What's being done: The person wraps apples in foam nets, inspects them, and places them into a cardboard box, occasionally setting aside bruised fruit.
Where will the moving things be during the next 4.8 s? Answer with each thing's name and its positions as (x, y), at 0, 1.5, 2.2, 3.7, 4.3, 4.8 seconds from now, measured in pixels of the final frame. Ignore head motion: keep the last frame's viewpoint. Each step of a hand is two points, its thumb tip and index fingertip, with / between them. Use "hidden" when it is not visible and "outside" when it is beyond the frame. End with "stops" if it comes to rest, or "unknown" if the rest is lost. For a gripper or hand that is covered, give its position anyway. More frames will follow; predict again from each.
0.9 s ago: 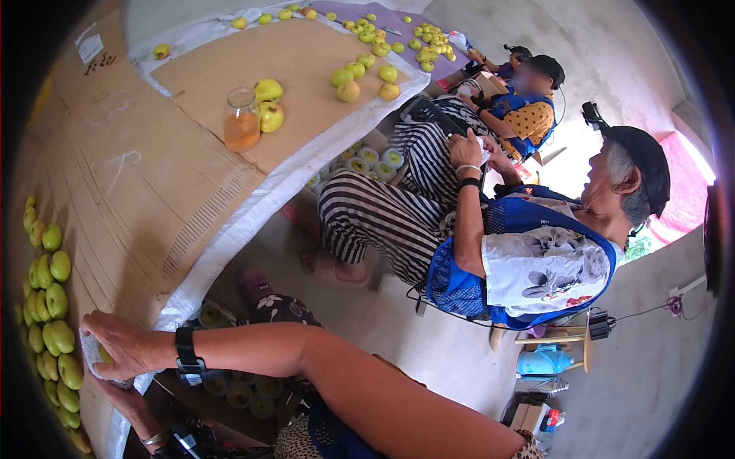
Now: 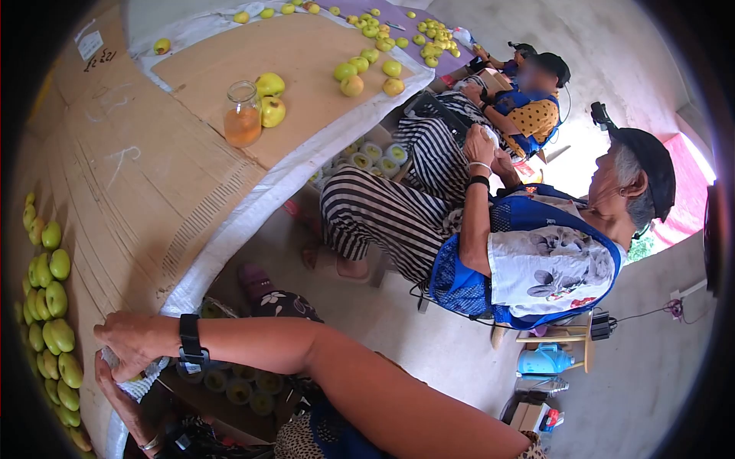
bruised green apple in white foam net: (130, 374) (95, 369) (98, 366) (102, 369) (105, 377) (106, 375)
left hand: (95, 363)/(97, 349) (85, 371)/(86, 351) (83, 371)/(87, 351) (88, 383)/(87, 351) stops
right hand: (124, 371)/(117, 341) (112, 367)/(105, 353) (111, 371)/(101, 353) (124, 403)/(83, 340) (125, 397)/(84, 360) (136, 415)/(72, 346)

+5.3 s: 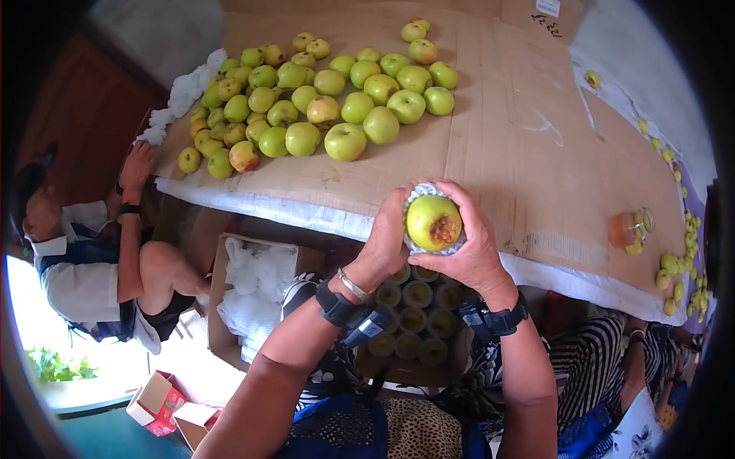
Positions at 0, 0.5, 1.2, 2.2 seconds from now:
bruised green apple in white foam net: (434, 221) (425, 219) (418, 243) (425, 259)
left hand: (409, 186)/(434, 181) (402, 187)/(418, 189) (400, 198)/(428, 211) (413, 220)/(437, 242)
right hand: (414, 258)/(440, 185) (404, 251)/(435, 188) (443, 250)/(436, 251) (467, 247)/(453, 250)

